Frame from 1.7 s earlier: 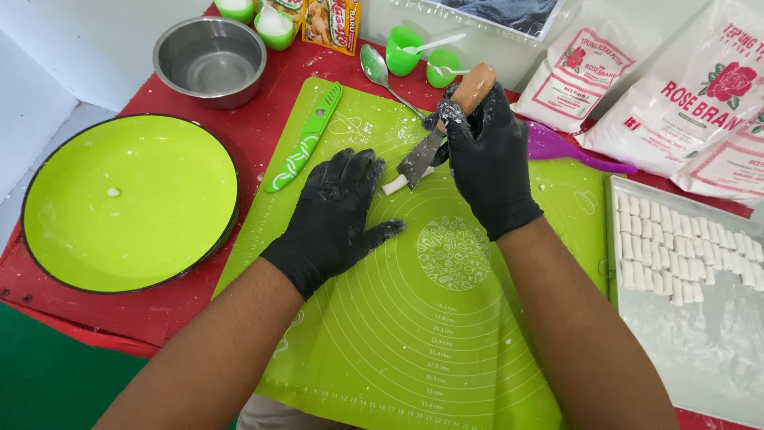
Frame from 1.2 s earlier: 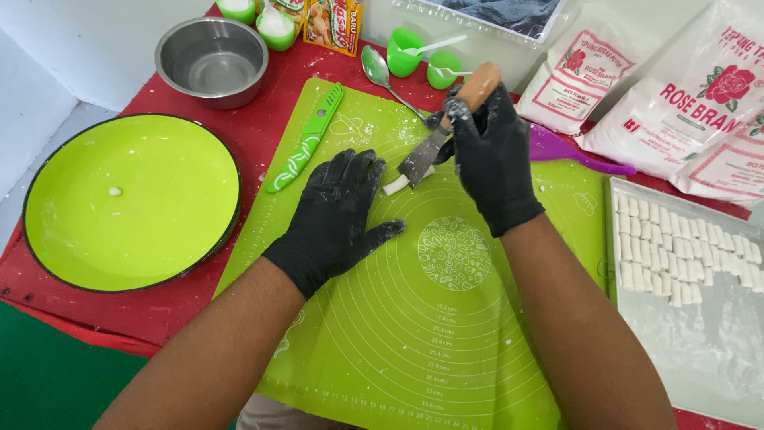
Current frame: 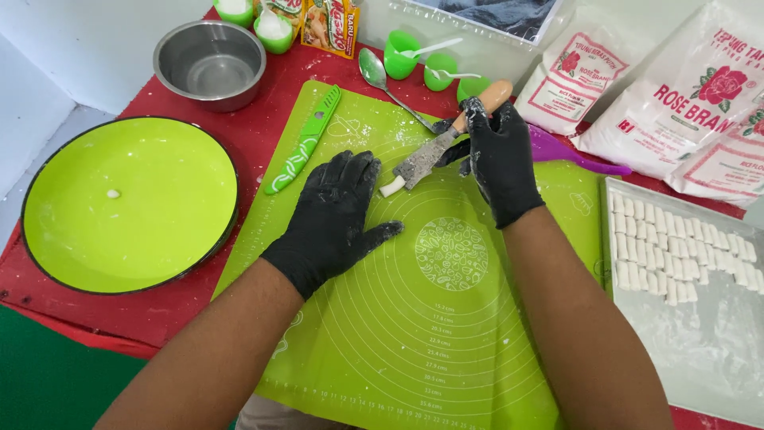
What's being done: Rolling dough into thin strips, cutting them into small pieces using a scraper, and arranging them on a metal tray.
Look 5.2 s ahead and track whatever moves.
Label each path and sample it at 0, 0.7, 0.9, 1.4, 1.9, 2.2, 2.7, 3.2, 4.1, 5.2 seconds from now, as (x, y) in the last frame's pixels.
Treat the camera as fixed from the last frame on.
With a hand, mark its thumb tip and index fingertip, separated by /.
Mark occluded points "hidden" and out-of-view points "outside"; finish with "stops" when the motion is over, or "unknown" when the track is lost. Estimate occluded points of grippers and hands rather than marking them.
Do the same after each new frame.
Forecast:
left hand: (396, 230)/(377, 164) (397, 229)/(377, 163) (397, 228)/(378, 163) (397, 228)/(378, 161) (375, 212)/(376, 161) (363, 220)/(360, 199) (375, 224)/(375, 206) (375, 228)/(375, 205) (375, 229)/(376, 204) (371, 215)/(370, 208)
right hand: (463, 101)/(466, 102) (454, 100)/(459, 102) (463, 104)/(462, 106) (458, 98)/(463, 95) (461, 105)/(463, 105) (460, 102)/(464, 102) (458, 106)/(465, 105) (460, 100)/(462, 102) (462, 109)/(467, 111) (449, 113)/(455, 116)

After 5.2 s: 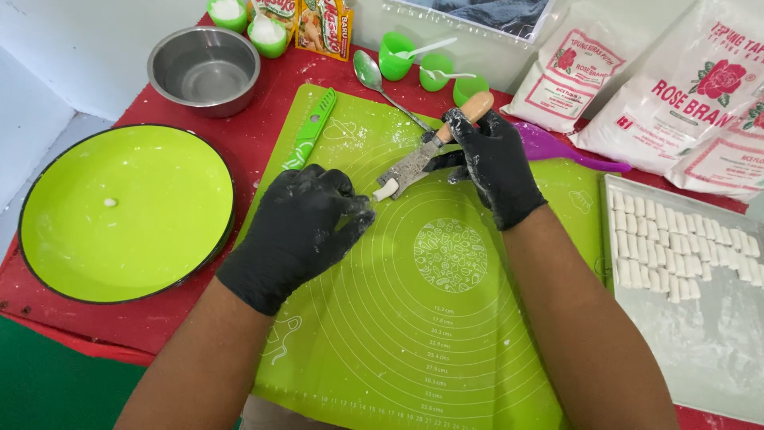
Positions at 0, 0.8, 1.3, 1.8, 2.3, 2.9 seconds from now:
metal scraper with wooden handle: (434, 143) (428, 148) (429, 146) (427, 147) (443, 124) (475, 173)
small white dough piece: (386, 190) (381, 191) (382, 190) (381, 188) (389, 156) (396, 194)
left hand: (366, 219)/(365, 212) (370, 226)/(368, 214) (368, 226)/(365, 218) (371, 226)/(370, 208) (385, 202)/(362, 132) (420, 217)/(413, 175)
right hand: (444, 114)/(450, 117) (439, 120)/(440, 126) (443, 116)/(444, 122) (439, 118)/(438, 125) (473, 93)/(458, 114) (536, 161)/(510, 146)

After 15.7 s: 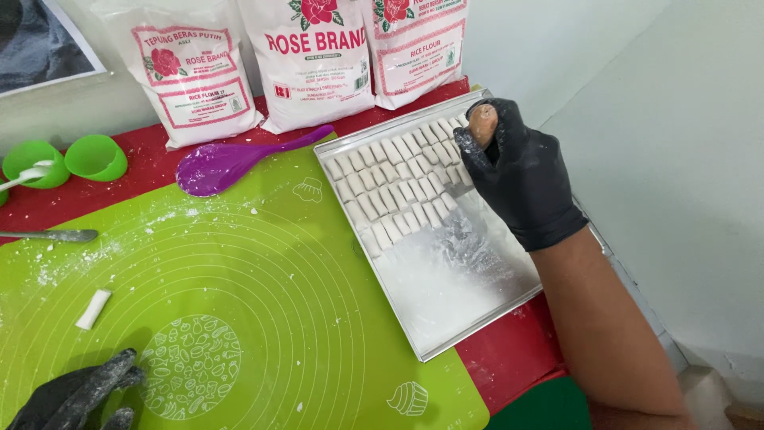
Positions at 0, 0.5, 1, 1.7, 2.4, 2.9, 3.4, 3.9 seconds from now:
metal scraper with wooden handle: (473, 146) (463, 155) (483, 138) (274, 244) (128, 221) (112, 231) (103, 235) (100, 233)
right hand: (464, 127)/(480, 120) (457, 140)/(472, 125) (528, 111)/(503, 115) (292, 241)/(272, 229) (142, 211)/(123, 205) (123, 217)/(103, 215) (109, 221)/(97, 221) (109, 220)/(96, 220)

